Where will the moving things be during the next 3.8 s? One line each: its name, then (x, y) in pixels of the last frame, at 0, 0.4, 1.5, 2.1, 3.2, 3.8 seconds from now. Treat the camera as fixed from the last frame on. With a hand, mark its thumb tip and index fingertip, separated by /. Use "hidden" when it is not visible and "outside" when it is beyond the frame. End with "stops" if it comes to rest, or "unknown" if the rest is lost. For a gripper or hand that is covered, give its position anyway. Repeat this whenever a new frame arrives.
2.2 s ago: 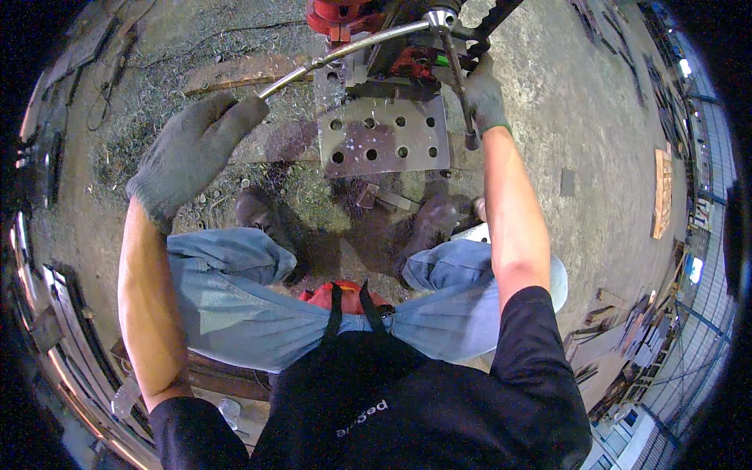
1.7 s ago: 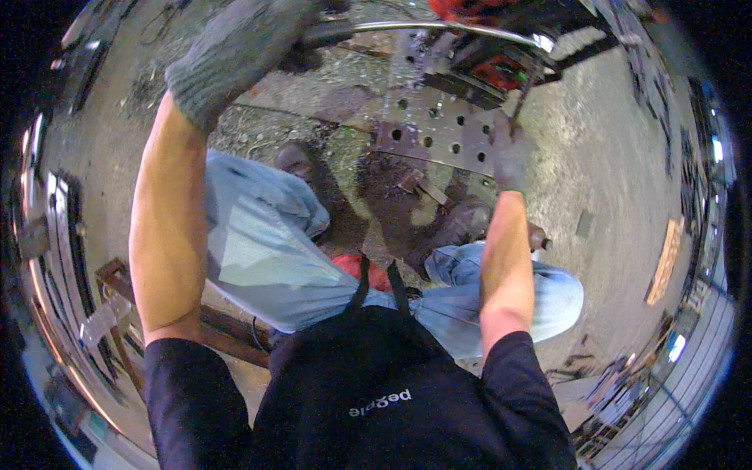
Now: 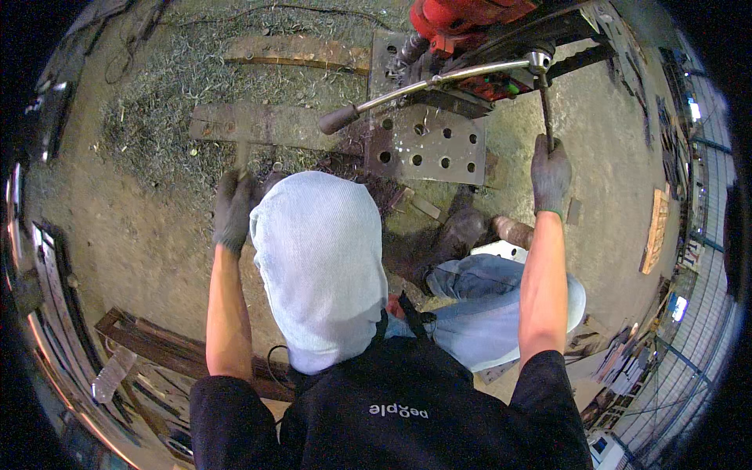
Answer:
three-spoke drill feed handle: (476, 70) (478, 79) (473, 69) (485, 81) (501, 89) (505, 96)
flat metal scraper strip: (243, 157) (384, 62) (367, 81) hidden (322, 50) hidden
left hand: (241, 181)/(244, 177) (365, 112)/(368, 101) (359, 123)/(356, 124) (369, 134)/(369, 129) (330, 68)/(328, 80) (364, 134)/(356, 123)

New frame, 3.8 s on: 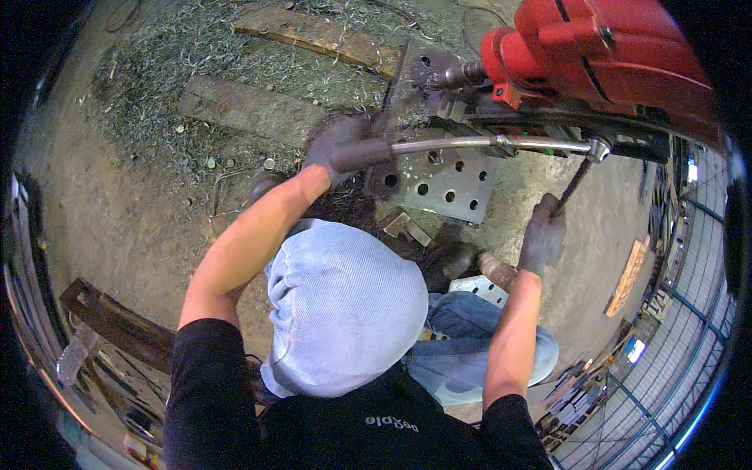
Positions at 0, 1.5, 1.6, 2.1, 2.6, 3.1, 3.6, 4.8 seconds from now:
three-spoke drill feed handle: (529, 142) (535, 114) (526, 109) (508, 122) (499, 146) (503, 147) (500, 151) (490, 148)
thin hooked metal rod: (217, 192) (218, 163) (223, 159) (253, 136) (293, 109) (390, 86) (395, 83) (405, 76)
left hand: (372, 148)/(365, 132) (214, 186)/(207, 183) (201, 184)/(196, 178) (290, 124)/(294, 107) (292, 114)/(283, 102) (390, 101)/(383, 94) (396, 100)/(392, 89) (394, 95)/(394, 86)

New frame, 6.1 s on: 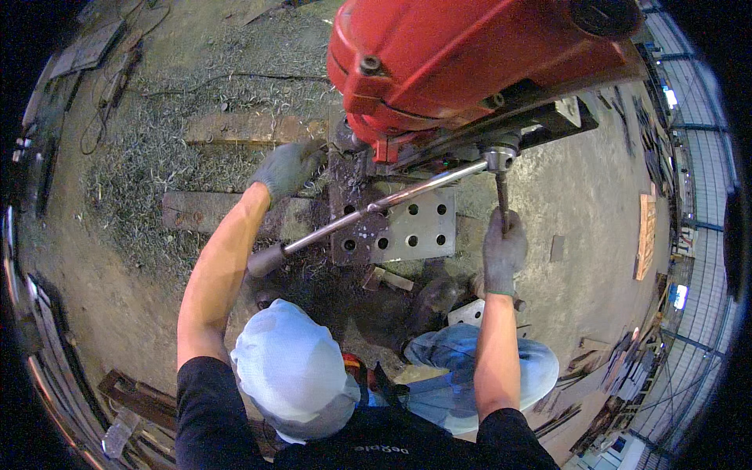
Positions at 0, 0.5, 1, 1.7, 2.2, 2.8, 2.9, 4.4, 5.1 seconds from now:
three-spoke drill feed handle: (423, 187) (411, 191) (403, 193) (405, 192) (410, 195) (411, 196) (411, 198) (409, 194) (417, 196)
thin hooked metal rod: (327, 146) (340, 151) (337, 157) (331, 158) (327, 159) hidden hidden hidden hidden
left hand: (321, 159)/(319, 149) (329, 164)/(331, 153) (325, 173)/(324, 161) (330, 163)/(321, 157) (327, 166)/(322, 158) (330, 171)/(324, 170) (331, 172)/(323, 172) (317, 134)/(300, 133) (333, 165)/(334, 154)

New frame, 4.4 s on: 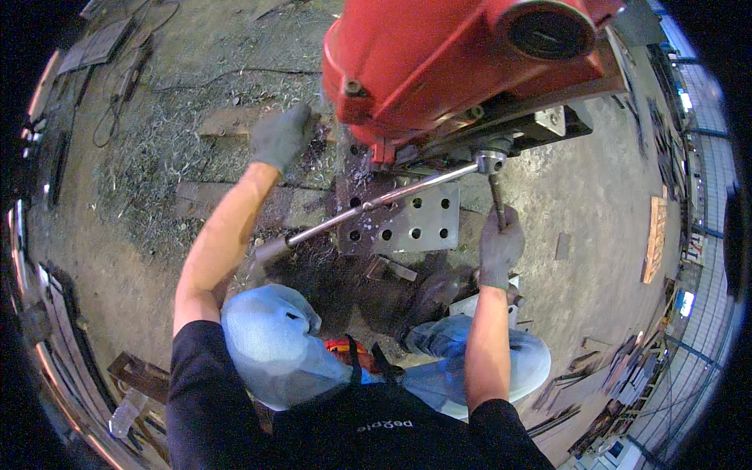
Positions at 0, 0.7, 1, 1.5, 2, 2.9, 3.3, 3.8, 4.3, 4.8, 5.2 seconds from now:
thin hooked metal rod: hidden hidden hidden hidden (344, 159) (340, 138) hidden hidden hidden hidden hidden
left hand: (325, 130)/(309, 129) (341, 159)/(342, 148) (343, 154)/(347, 142) (347, 158)/(344, 153) (339, 175)/(337, 170) (336, 146)/(339, 139) (341, 158)/(339, 151) (343, 162)/(341, 157) (342, 158)/(336, 155) (339, 152)/(337, 148) (336, 154)/(332, 148)

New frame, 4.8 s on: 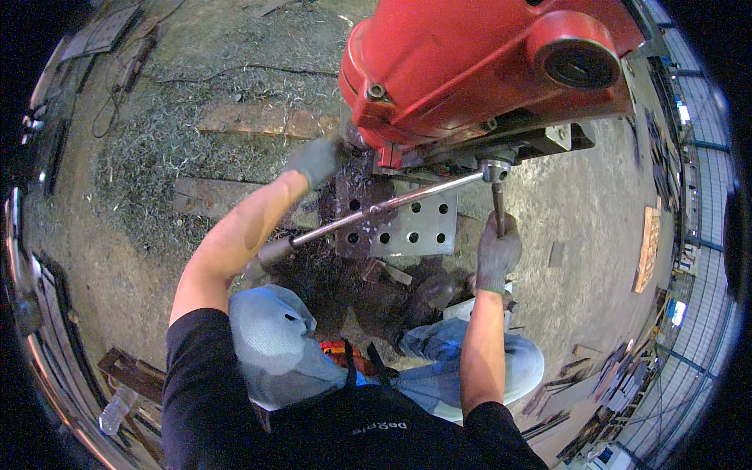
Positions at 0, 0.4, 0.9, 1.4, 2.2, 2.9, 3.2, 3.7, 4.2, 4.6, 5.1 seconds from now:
left hand: (340, 154)/(338, 149) (338, 155)/(333, 149) (345, 163)/(341, 157) (347, 168)/(347, 161) (351, 158)/(344, 153) (346, 161)/(338, 157) (344, 159)/(337, 158) stops

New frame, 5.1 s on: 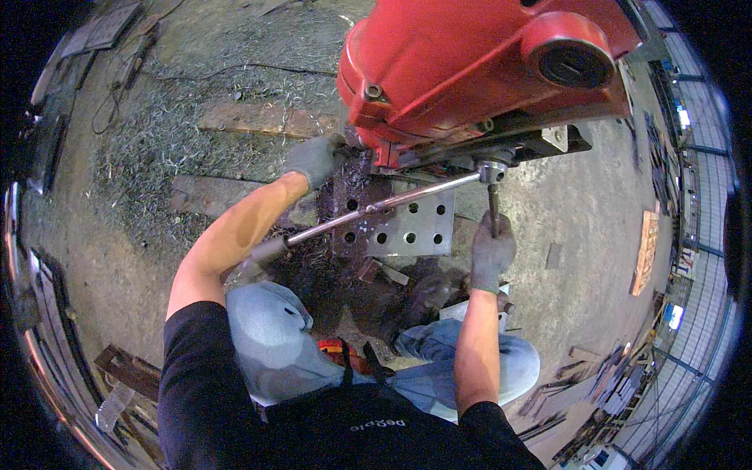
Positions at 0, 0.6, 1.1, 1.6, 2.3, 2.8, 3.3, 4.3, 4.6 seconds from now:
three-spoke drill feed handle: (414, 194) (418, 196) (415, 194) (412, 195) (411, 195) (411, 194) (409, 193) (419, 177) (463, 176)
left hand: (343, 153)/(341, 146) (345, 165)/(341, 155) (348, 159)/(349, 148) (343, 160)/(342, 150) (341, 158)/(347, 145) (339, 159)/(339, 147) (339, 157)/(344, 145) (284, 183)/(277, 171) (271, 199)/(265, 189)
right hand: (488, 212)/(491, 217) (486, 218)/(493, 218) (482, 224)/(493, 216) (482, 222)/(491, 216) (480, 223)/(492, 216) (484, 214)/(492, 215) (480, 220)/(491, 215) (487, 215)/(494, 214) (571, 242)/(587, 233)

